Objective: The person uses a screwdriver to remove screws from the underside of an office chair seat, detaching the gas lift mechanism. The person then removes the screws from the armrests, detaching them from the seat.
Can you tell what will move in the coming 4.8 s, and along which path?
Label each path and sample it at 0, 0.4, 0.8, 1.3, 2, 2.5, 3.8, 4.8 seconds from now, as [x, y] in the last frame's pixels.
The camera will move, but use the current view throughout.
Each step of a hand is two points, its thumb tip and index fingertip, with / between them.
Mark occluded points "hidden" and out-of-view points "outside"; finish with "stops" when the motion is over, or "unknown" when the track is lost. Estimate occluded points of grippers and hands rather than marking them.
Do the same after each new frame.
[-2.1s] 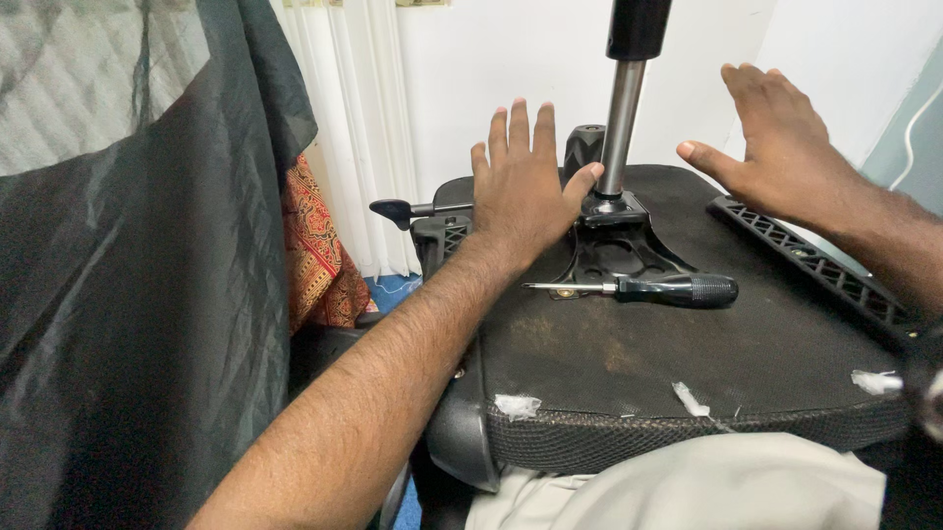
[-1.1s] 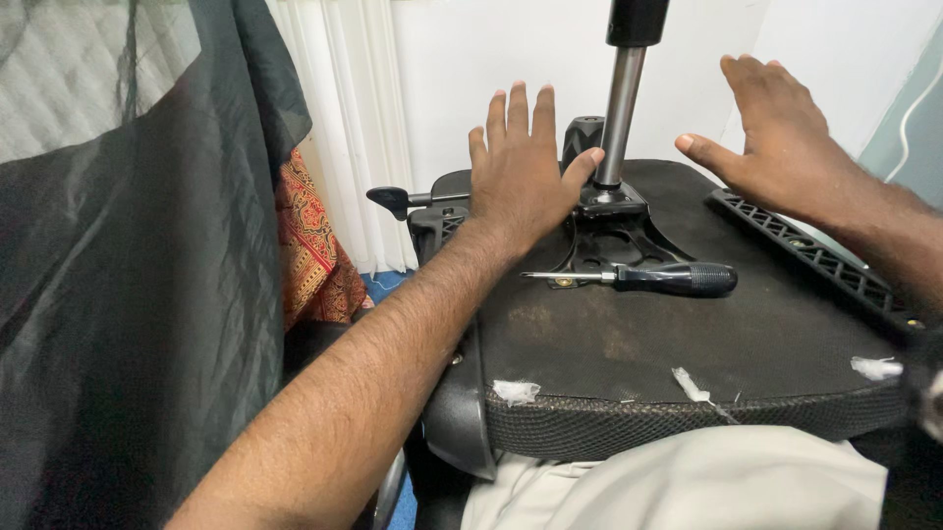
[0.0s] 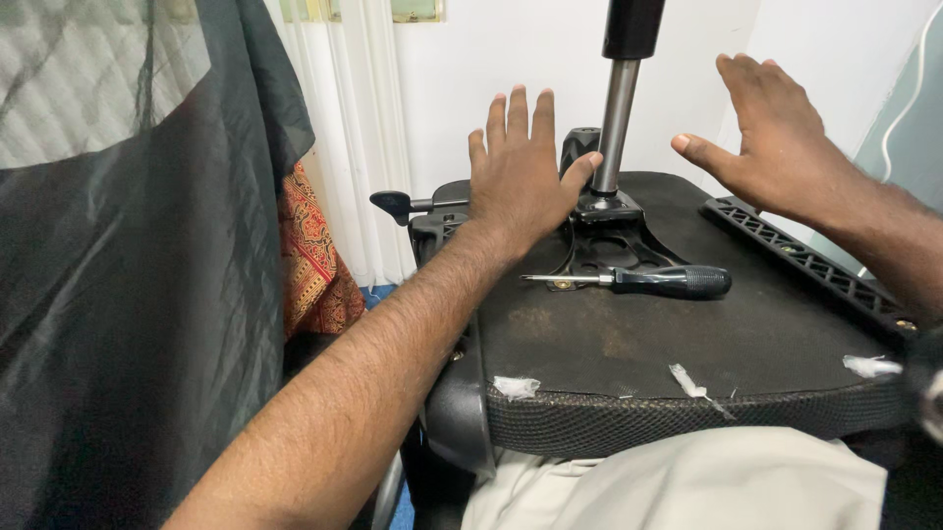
black-handled screwdriver: [642, 280] [642, 280] [642, 280] [642, 280] [642, 280] [652, 252] [592, 154] [581, 153]
left hand: [591, 160]/[541, 97] [592, 161]/[542, 98] [599, 184]/[555, 121] [599, 185]/[554, 122] [640, 255]/[595, 259] [602, 257]/[596, 260] [602, 162]/[589, 209] [597, 159]/[591, 166]
right hand: [692, 149]/[732, 71] [694, 146]/[736, 67] [683, 157]/[725, 80] [682, 165]/[720, 90] [657, 262]/[658, 238] [677, 268]/[673, 240] [605, 108]/[610, 43] [598, 104]/[591, 55]

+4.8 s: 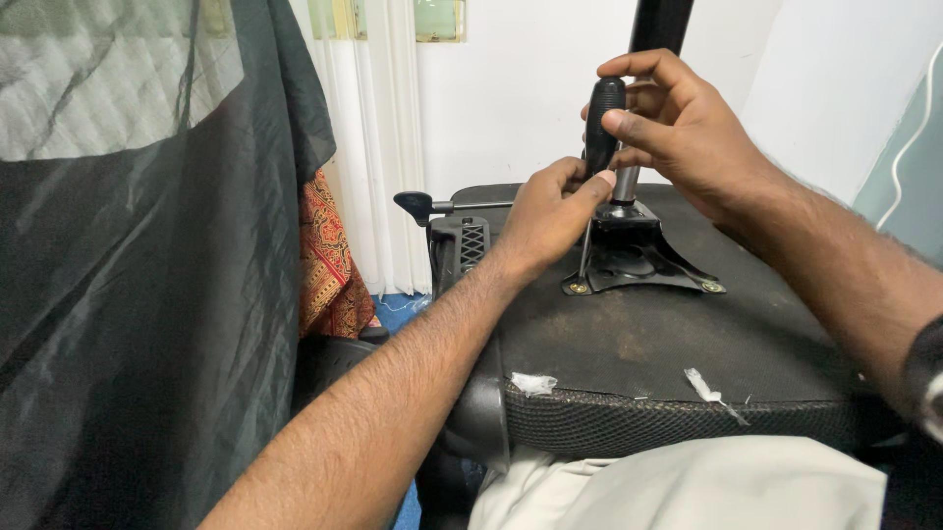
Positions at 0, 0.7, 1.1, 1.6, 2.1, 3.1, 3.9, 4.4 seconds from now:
left hand: [609, 174]/[603, 181] [612, 188]/[598, 191] [613, 189]/[599, 194] [614, 189]/[600, 194] [624, 190]/[586, 198] [619, 174]/[591, 181] [622, 171]/[594, 171] [601, 165]/[602, 160]
right hand: [612, 122]/[606, 78] [613, 105]/[619, 85] [614, 102]/[619, 85] [615, 107]/[618, 87] [619, 102]/[609, 84] [616, 96]/[606, 83] [620, 92]/[613, 79] [643, 79]/[623, 72]

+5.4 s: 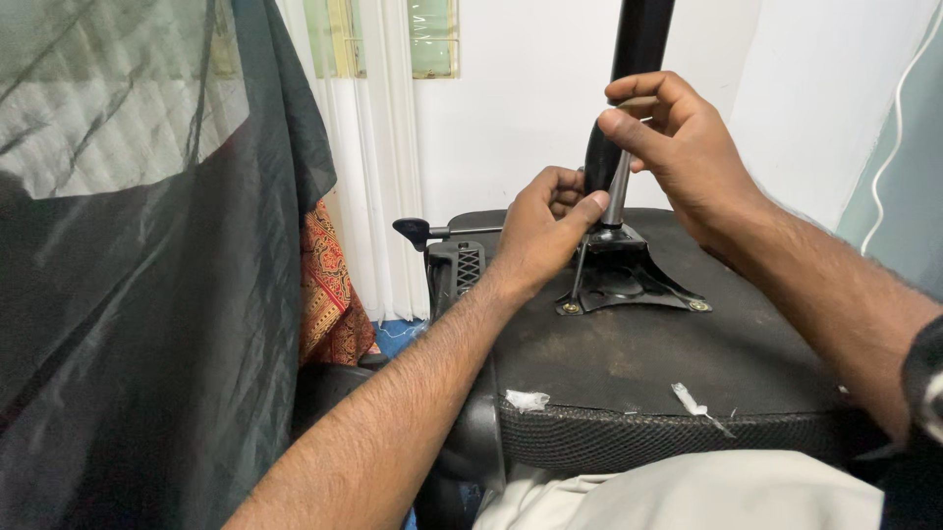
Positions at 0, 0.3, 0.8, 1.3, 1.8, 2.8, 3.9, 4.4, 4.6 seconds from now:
right hand: [607, 120]/[613, 98] [611, 122]/[608, 103] [608, 120]/[610, 109] [631, 112]/[609, 95] [620, 118]/[611, 99] [618, 105]/[607, 94] [611, 117]/[608, 108] [611, 112]/[610, 114] [619, 110]/[610, 110]

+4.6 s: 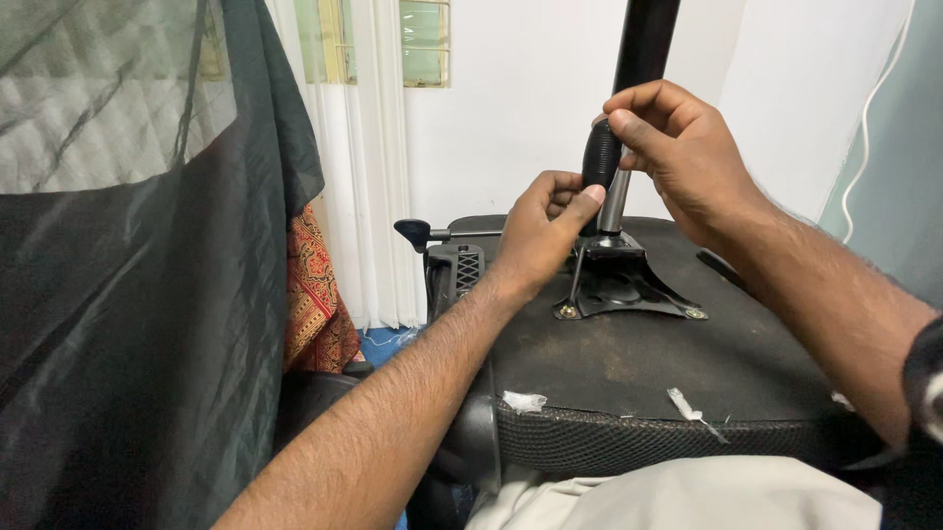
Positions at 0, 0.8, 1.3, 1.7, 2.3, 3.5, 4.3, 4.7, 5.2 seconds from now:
left hand: [595, 193]/[586, 186] [593, 196]/[594, 199] [608, 201]/[589, 193] [600, 197]/[587, 188] [600, 159]/[590, 150] [624, 172]/[581, 150] [607, 179]/[578, 164] [609, 178]/[589, 166] [600, 176]/[584, 172]
right hand: [616, 119]/[607, 118] [621, 121]/[601, 115] [612, 119]/[607, 105] [612, 107]/[603, 101] [618, 116]/[600, 103] [603, 132]/[607, 128] [605, 135]/[601, 142] [612, 128]/[606, 125] [612, 133]/[606, 116]

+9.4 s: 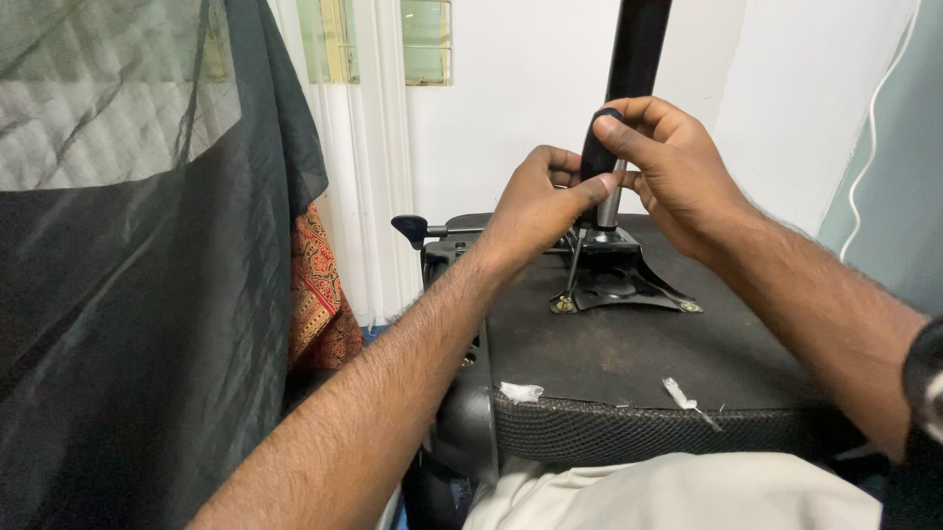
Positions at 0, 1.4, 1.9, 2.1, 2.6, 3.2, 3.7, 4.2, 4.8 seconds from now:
right hand: [606, 123]/[598, 124] [606, 118]/[603, 119] [614, 116]/[597, 115] [602, 122]/[602, 122] [612, 121]/[589, 116] [610, 122]/[603, 120] [623, 107]/[595, 117] [617, 114]/[607, 120] [619, 105]/[601, 120]

